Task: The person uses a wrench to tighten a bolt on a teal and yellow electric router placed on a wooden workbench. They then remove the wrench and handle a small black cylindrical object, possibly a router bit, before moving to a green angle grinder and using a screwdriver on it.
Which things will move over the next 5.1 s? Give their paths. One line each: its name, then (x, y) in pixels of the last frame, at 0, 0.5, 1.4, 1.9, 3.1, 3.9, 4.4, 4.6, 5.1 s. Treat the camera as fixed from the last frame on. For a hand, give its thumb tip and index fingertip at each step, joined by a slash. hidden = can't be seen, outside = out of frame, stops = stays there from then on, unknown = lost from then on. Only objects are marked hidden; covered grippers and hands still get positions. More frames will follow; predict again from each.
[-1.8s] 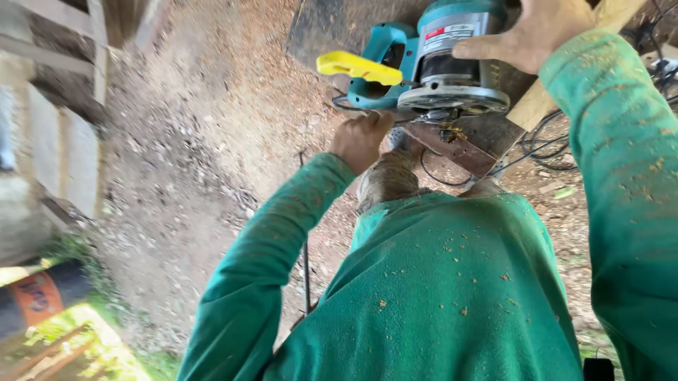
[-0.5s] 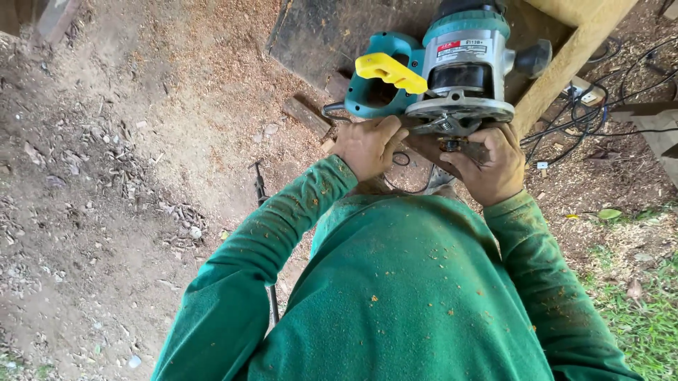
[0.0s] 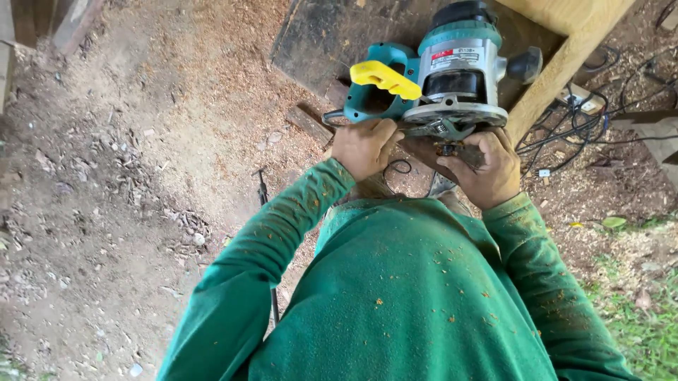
metal adjustable wrench: (414, 131) (413, 130) (456, 127) (401, 140) (448, 133) (366, 152) (404, 141) (396, 143) (379, 162)
left hand: (402, 132)/(389, 134) (405, 137)/(397, 129) (440, 136)/(421, 131) (378, 144)/(376, 143) (435, 139)/(418, 143) (341, 158)/(339, 162) (367, 148)/(371, 137) (360, 147)/(364, 144) (358, 172)/(353, 171)
right hand: (439, 160)/(466, 145) (442, 154)/(467, 141) (443, 151)/(466, 133) (477, 140)/(473, 146) (464, 136)/(462, 147) (440, 140)/(455, 142) (447, 128)/(458, 136) (444, 132)/(461, 135) (450, 133)/(453, 130)

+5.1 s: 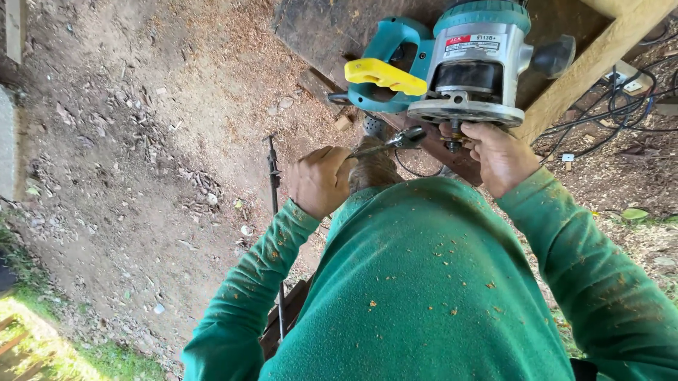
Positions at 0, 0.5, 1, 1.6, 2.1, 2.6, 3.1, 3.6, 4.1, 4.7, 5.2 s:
metal adjustable wrench: (377, 149) (385, 147) (383, 144) (405, 131) (408, 128) (404, 121) (393, 131) (388, 152) (386, 158) (407, 156) (418, 169)
left hand: (353, 159)/(349, 157) (360, 155)/(356, 152) (358, 154)/(355, 152) (384, 130)/(377, 128) (383, 127)/(382, 121) (378, 122)/(378, 118) (374, 137)/(372, 137) (381, 165)/(378, 168) (380, 175)/(375, 178) (423, 176)/(422, 163) (408, 193)/(403, 169)
right hand: (456, 123)/(460, 117) (446, 121)/(459, 120) (449, 107)/(468, 111) (487, 138)/(482, 128) (480, 141)/(476, 134) (470, 151)/(476, 136) (467, 153)/(473, 132) (456, 170)/(449, 164) (484, 149)/(473, 157) (447, 178)/(454, 157) (439, 179)/(449, 168)

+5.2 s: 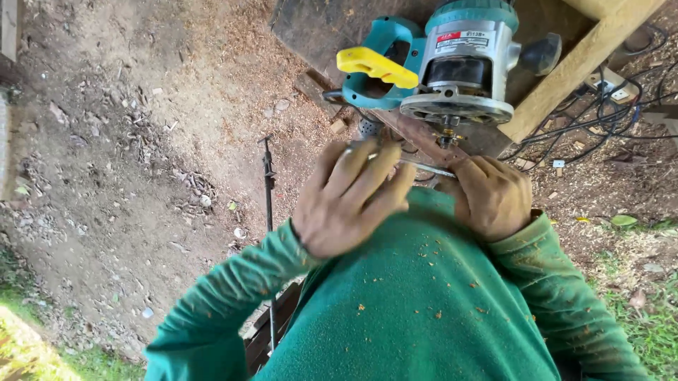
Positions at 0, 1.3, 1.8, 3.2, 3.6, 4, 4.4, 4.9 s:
teal and silver electric router: (458, 56) (458, 56) (454, 61) (446, 63) (450, 74) stops
metal adjustable wrench: (422, 167) (419, 123) (416, 132) (414, 131) (405, 142) (379, 192) (434, 159) (419, 160)
small router bit: (446, 139) (447, 144) (438, 145) (438, 145) (438, 145) (462, 149) (470, 153) (472, 154)
left hand: (412, 191)/(409, 166) (404, 115)/(378, 117) (407, 140)/(378, 136) (413, 140)/(388, 135) (392, 156)/(363, 153) (395, 188)/(399, 183) (450, 152)/(455, 148) (436, 155)/(439, 152)
right hand: (441, 178)/(452, 167) (481, 135)/(477, 127) (467, 114)/(487, 96) (452, 105)/(470, 102) (526, 133)/(523, 121) (494, 140)/(462, 154) (493, 140)/(463, 157) (497, 136)/(458, 151)

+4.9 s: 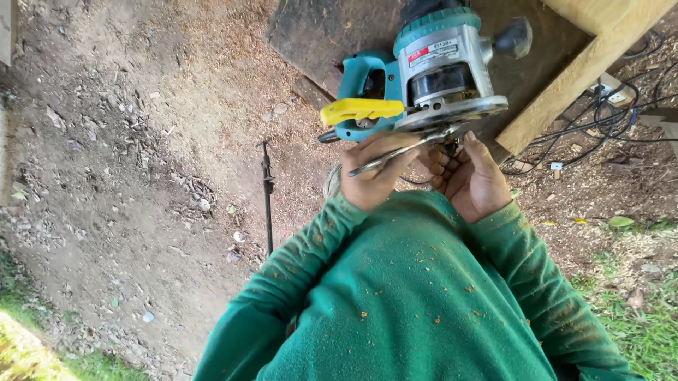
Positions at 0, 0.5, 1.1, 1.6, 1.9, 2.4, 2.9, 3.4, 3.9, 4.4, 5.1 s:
metal adjustable wrench: (400, 152) (400, 152) (350, 163) (351, 168) (351, 167) (354, 168) (352, 171) (352, 166) (299, 189) (348, 177) (384, 157)
small router bit: (450, 145) (445, 144) (433, 152) (426, 152) (431, 148) (435, 149) (435, 152) (433, 149) (433, 154) (437, 145) (427, 139)
left hand: (417, 148)/(419, 144) (377, 155)/(378, 154) (330, 188)/(330, 178) (334, 191)/(335, 181) (336, 191)/(336, 182) (339, 191)/(337, 183) (334, 193)/(337, 183) (336, 197)/(333, 175) (281, 195)/(278, 186) (344, 205)/(346, 194) (376, 178)/(376, 152)
right hand: (475, 129)/(440, 146) (472, 129)/(433, 147) (436, 134)/(448, 133) (450, 130)/(432, 130) (451, 128)/(439, 132) (458, 121)/(435, 128) (451, 126)/(442, 135) (449, 130)/(427, 133) (448, 138)/(439, 133) (448, 119)/(436, 133) (459, 135)/(438, 125)

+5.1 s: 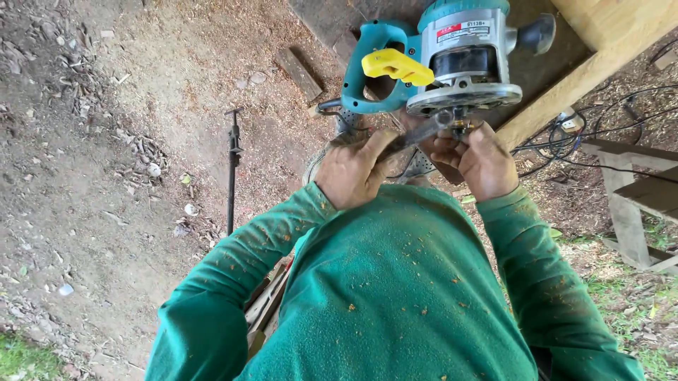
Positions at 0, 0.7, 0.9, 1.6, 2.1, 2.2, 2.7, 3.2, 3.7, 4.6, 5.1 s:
metal adjustable wrench: (405, 141) (418, 126) (416, 122) (417, 130) (413, 127) (412, 128) (418, 136) (416, 144) (411, 128) (414, 131) (422, 120)
small router bit: (459, 128) (459, 131) (460, 135) (457, 136) (456, 136) (459, 137) (456, 133) (458, 133) (453, 136) (448, 139) (460, 136)
left hand: (391, 162)/(396, 134) (408, 127)/(386, 133) (402, 134)/(385, 130) (404, 135)/(388, 143) (397, 135)/(380, 141) (398, 135)/(381, 141) (396, 149)/(397, 140) (386, 158)/(392, 150) (393, 135)/(387, 138) (414, 138)/(392, 145) (391, 137)/(390, 134)
right hand: (480, 130)/(457, 117) (457, 141)/(459, 127) (457, 144)/(459, 131) (455, 145)/(458, 130) (448, 147)/(459, 136) (442, 152)/(461, 138) (449, 142)/(474, 135) (447, 141)/(468, 139) (446, 148)/(466, 141) (438, 152)/(460, 143) (513, 109)/(525, 92)

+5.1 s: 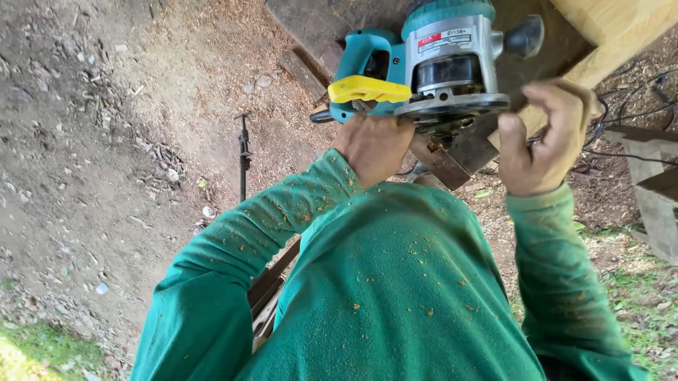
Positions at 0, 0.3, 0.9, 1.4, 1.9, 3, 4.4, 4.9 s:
teal and silver electric router: (441, 57) (446, 55) (449, 54) (439, 63) (440, 83) stops
metal adjustable wrench: (424, 123) (422, 132) (423, 132) (427, 141) (430, 153) (320, 20) (332, 36) (352, 40)
small router bit: (446, 139) (446, 139) (446, 139) (446, 139) (446, 139) (441, 168) (467, 165) (465, 164)
left hand: (393, 140)/(392, 138) (417, 136)/(397, 138) (416, 141)/(401, 126) (420, 151)/(411, 157) (415, 165)/(422, 150) (314, 44)/(316, 25) (328, 58)/(339, 58) (349, 61)/(358, 61)
right hand: (510, 112)/(524, 93) (478, 107)/(507, 88) (475, 110)/(512, 91) (490, 102)/(512, 93) (534, 117)/(536, 114) (436, 159)/(472, 153) (440, 160)/(479, 152) (438, 166)/(470, 160)

